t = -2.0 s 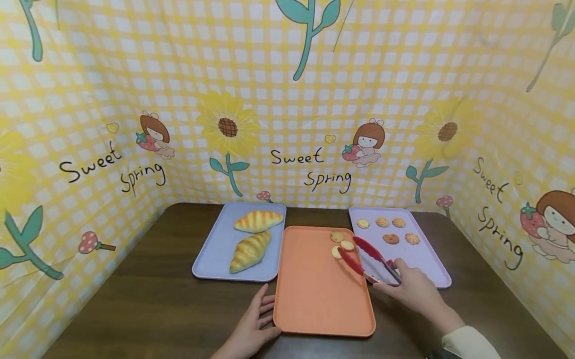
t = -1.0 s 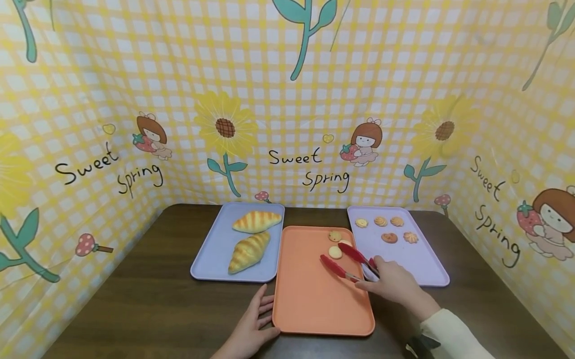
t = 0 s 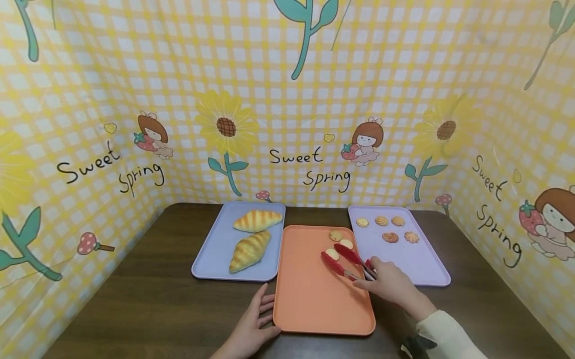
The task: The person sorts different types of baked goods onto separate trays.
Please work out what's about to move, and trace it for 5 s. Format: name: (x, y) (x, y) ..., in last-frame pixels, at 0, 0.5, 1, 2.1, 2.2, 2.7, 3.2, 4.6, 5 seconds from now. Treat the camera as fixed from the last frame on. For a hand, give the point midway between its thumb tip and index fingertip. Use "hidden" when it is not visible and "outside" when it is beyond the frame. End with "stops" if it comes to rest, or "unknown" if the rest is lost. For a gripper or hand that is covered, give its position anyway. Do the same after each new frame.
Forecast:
red-tipped metal tongs: (350, 266) (351, 265) (351, 266) (368, 251) (372, 251) (381, 246) (384, 247) (359, 256) (357, 259)
pale yellow round cookie: (332, 254) (332, 254) (331, 253) (349, 236) (353, 235) (365, 232) (370, 234) stops
right hand: (350, 277) (351, 279) (352, 279) (367, 265) (370, 264) (380, 258) (384, 258) (359, 266) (357, 269)

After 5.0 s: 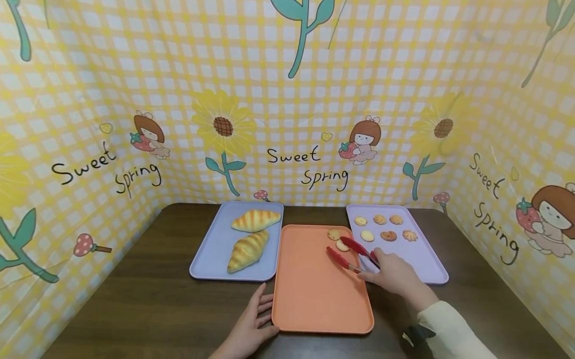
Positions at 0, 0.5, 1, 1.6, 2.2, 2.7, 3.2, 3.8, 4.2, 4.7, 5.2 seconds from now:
red-tipped metal tongs: (355, 258) (355, 258) (352, 259) (352, 260) (356, 258) (361, 255) (376, 257) (397, 258) (413, 261) (429, 264) (425, 262)
pale round cookie with golden edge: (342, 244) (339, 248) (335, 249) (335, 250) (337, 245) (341, 242) (357, 242) (379, 243) (396, 246) (413, 249) (412, 252)
right hand: (355, 268) (354, 268) (351, 269) (351, 273) (354, 270) (359, 267) (375, 268) (396, 269) (413, 271) (427, 273) (425, 271)

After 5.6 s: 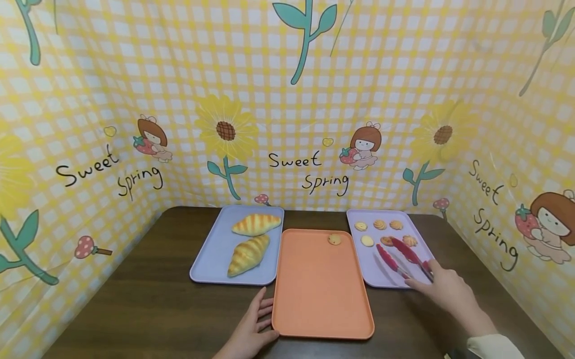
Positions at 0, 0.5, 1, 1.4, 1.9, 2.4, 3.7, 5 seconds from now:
red-tipped metal tongs: (404, 262) (374, 258) (358, 258) (354, 255) (349, 251) (345, 250) (348, 252) (367, 260)
golden brown ridged cookie: (335, 238) (335, 238) (335, 238) (335, 238) (335, 238) (335, 240) (335, 237) (349, 244)
right hand: (405, 271) (373, 270) (358, 268) (352, 265) (347, 258) (342, 259) (345, 260) (364, 271)

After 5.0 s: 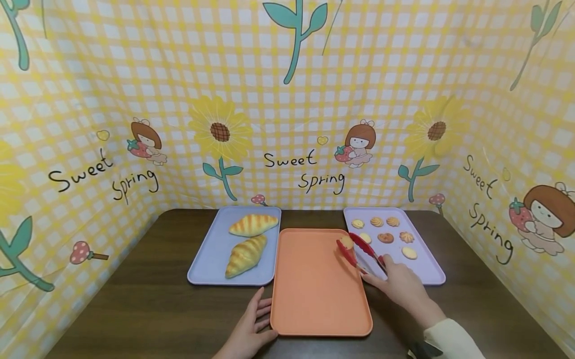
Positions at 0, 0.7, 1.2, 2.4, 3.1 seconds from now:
red-tipped metal tongs: (364, 257) (385, 261) (400, 265) (397, 269) (414, 306)
golden brown ridged cookie: (346, 242) (368, 245) (383, 251) (382, 256) (382, 256)
right hand: (361, 269) (385, 272) (399, 277) (400, 285) (426, 307)

